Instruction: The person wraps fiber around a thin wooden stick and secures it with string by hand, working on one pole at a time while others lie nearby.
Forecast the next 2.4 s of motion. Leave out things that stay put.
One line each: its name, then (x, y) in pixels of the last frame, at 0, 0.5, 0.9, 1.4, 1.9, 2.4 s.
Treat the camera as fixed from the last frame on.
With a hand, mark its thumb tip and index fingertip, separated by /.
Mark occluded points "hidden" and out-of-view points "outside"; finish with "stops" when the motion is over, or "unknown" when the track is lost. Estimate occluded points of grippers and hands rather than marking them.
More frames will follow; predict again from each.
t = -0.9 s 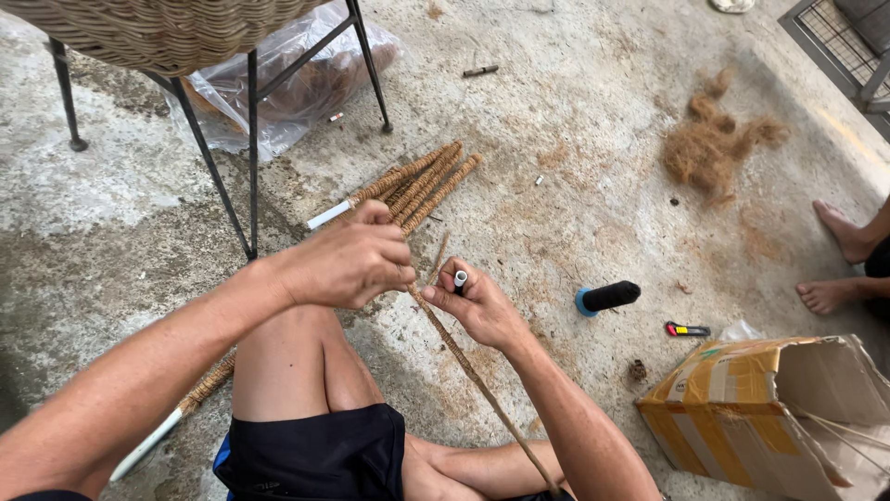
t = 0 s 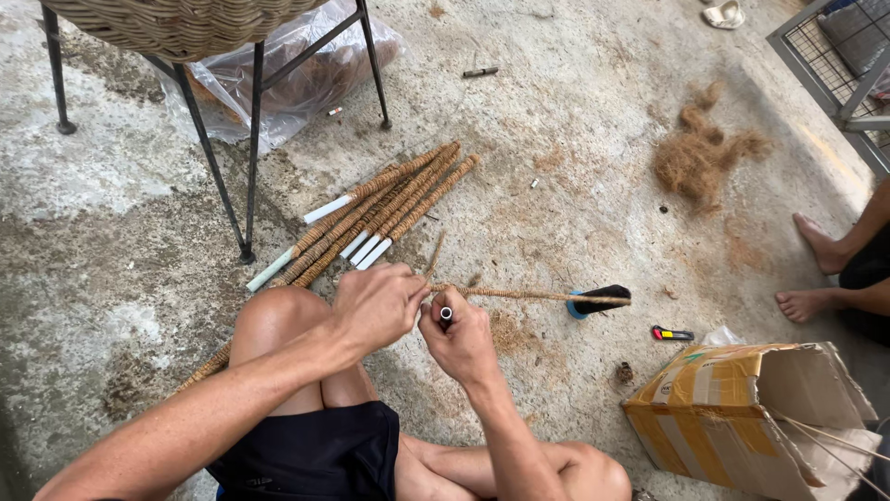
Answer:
thin pole with hollow white tip: (446, 315) (491, 294) (465, 276) (436, 300) (468, 311) (414, 310)
brown coconut fiber rope: (517, 294) (447, 304) (471, 367) (520, 203) (440, 293) (481, 377)
left hand: (422, 294)/(420, 295) (420, 309)/(423, 295) (385, 280)/(392, 282) (401, 270)/(405, 271) (427, 305)/(426, 301) (358, 302)/(369, 297)
right hand: (427, 313)/(439, 324) (462, 307)/(492, 306) (421, 282)/(457, 293) (405, 280)/(419, 304) (445, 312)/(464, 314) (380, 305)/(398, 317)

